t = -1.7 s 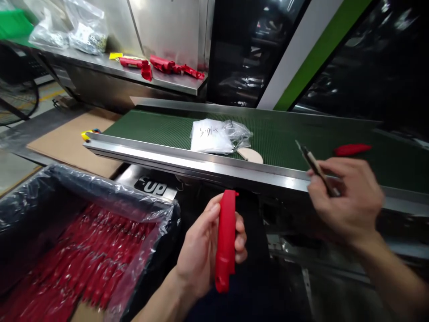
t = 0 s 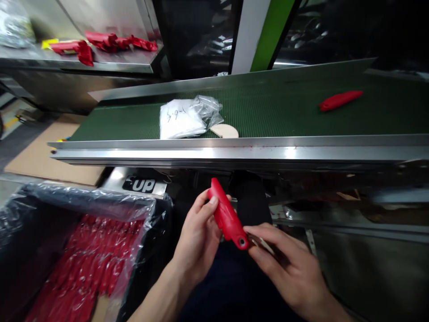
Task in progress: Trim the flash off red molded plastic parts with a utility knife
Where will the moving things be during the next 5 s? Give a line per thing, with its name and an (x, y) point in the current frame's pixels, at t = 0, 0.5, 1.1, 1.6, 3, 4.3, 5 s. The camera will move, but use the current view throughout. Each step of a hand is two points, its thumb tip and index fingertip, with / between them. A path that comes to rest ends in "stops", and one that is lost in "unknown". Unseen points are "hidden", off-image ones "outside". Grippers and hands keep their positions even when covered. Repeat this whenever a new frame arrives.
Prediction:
red molded plastic part: (229, 215) (224, 252) (224, 258) (222, 255) (218, 268) (219, 279) (221, 283)
slim utility knife: (264, 246) (256, 202) (260, 209) (258, 218) (271, 221) (279, 226) (286, 224)
left hand: (217, 199)/(218, 192) (221, 215)/(231, 210) (221, 220)/(233, 218) (218, 217)/(227, 214) (242, 245)/(230, 233) (232, 250)/(242, 238) (228, 242)/(245, 240)
right hand: (255, 247)/(248, 225) (263, 216)/(241, 198) (266, 223)/(245, 207) (262, 234)/(242, 219) (271, 233)/(248, 219) (271, 235)/(250, 221) (273, 238)/(254, 228)

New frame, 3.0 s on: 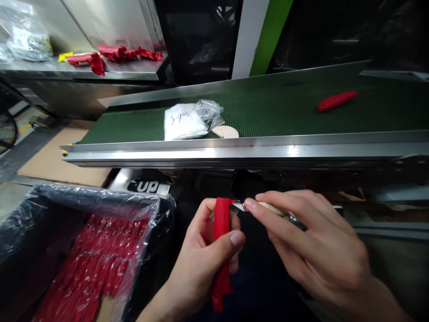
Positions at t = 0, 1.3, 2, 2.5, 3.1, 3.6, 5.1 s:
red molded plastic part: (221, 253) (221, 260) (223, 264) (229, 266) (243, 250) (260, 250) (265, 113)
red molded plastic part: (337, 101) (337, 101) (337, 101) (337, 101) (337, 101) (337, 101) (346, 87)
slim utility knife: (269, 209) (277, 213) (283, 212) (301, 212) (295, 205) (332, 200) hidden
left hand: (243, 230)/(231, 221) (233, 232)/(242, 223) (229, 226)/(245, 225) (229, 222)/(255, 250) (243, 207)/(276, 236) (257, 209)/(294, 238) (351, 92)/(347, 80)
right hand: (270, 221)/(247, 206) (269, 223)/(250, 207) (272, 226)/(253, 214) (286, 219)/(270, 208) (279, 214)/(265, 202) (308, 207)/(301, 193) unknown

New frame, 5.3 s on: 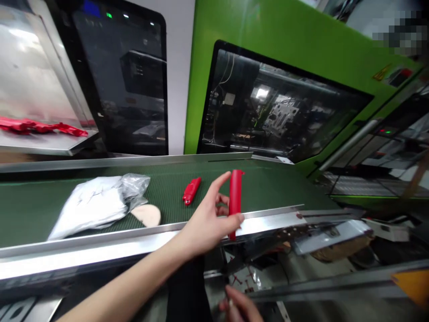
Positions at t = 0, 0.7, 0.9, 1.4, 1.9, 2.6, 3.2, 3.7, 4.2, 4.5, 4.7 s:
red molded plastic part: (235, 202) outside outside outside outside outside outside outside outside outside outside
left hand: (245, 217)/(232, 177) outside outside outside outside outside outside outside outside outside outside

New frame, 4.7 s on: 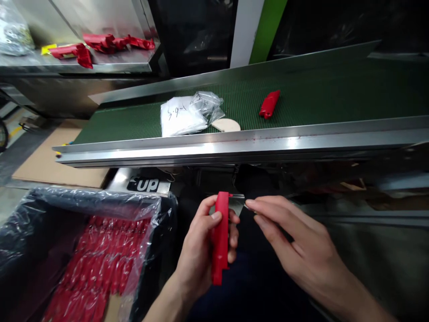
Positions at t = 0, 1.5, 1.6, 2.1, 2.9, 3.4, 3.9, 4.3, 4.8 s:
red molded plastic part: (221, 237) (224, 255) (223, 253) (216, 237) (214, 236) (221, 252) (225, 260) (224, 258) (227, 263)
slim utility knife: (265, 213) (259, 217) (257, 221) (253, 244) (271, 219) (276, 212) (296, 198) (278, 219) (282, 222)
left hand: (221, 211)/(227, 200) (223, 224)/(230, 212) (222, 222)/(229, 211) (215, 209)/(222, 197) (234, 216)/(222, 198) (247, 235)/(230, 212) (249, 253)/(240, 228) (238, 243)/(246, 217) (238, 248)/(246, 223)
right hand: (263, 225)/(248, 206) (265, 229)/(247, 213) (264, 234)/(245, 217) (260, 259)/(235, 243) (281, 233)/(261, 220) (272, 226)/(252, 210) (288, 210)/(272, 193) (274, 234)/(255, 219) (275, 235)/(258, 218)

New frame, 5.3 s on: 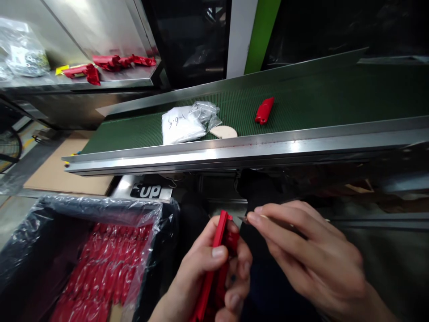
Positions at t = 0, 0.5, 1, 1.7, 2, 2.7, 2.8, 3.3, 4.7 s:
red molded plastic part: (216, 267) (220, 264) (221, 274) (217, 283) (216, 286) (218, 274) (221, 274) (213, 253) (185, 210)
slim utility knife: (277, 222) (276, 226) (281, 219) (278, 217) (285, 211) (278, 232) (267, 229) (268, 207) (204, 233)
left hand: (222, 245)/(237, 232) (239, 244)/(230, 226) (226, 239)/(247, 227) (224, 245)/(264, 258) (227, 254)/(270, 272) (225, 235)/(249, 260) (231, 237)/(250, 252) (218, 224)/(232, 212) (175, 189)/(189, 178)
right hand: (272, 236)/(252, 220) (267, 240)/(247, 223) (279, 234)/(259, 217) (280, 240)/(247, 231) (271, 232)/(249, 228) (247, 227)/(237, 213) (241, 225)/(235, 226) (249, 199)/(248, 198) (223, 246)/(199, 239)

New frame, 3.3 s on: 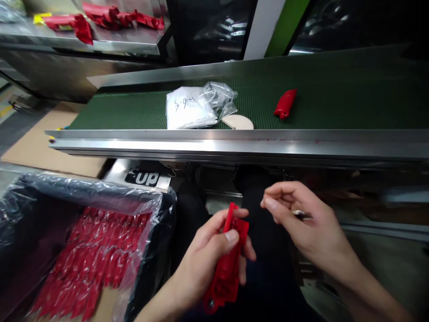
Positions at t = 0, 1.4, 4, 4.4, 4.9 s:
red molded plastic part: (227, 259) (195, 207) (159, 204) (162, 121) (169, 117)
slim utility knife: (298, 215) (238, 237) (298, 113) stops
left hand: (235, 227)/(247, 213) (184, 182)/(201, 171) (146, 184)/(161, 175) (151, 98)/(163, 102) (154, 89)/(167, 95)
right hand: (269, 202)/(266, 199) (238, 251)/(213, 244) (185, 116)/(190, 115) (184, 113)/(190, 113) (212, 95)/(219, 106)

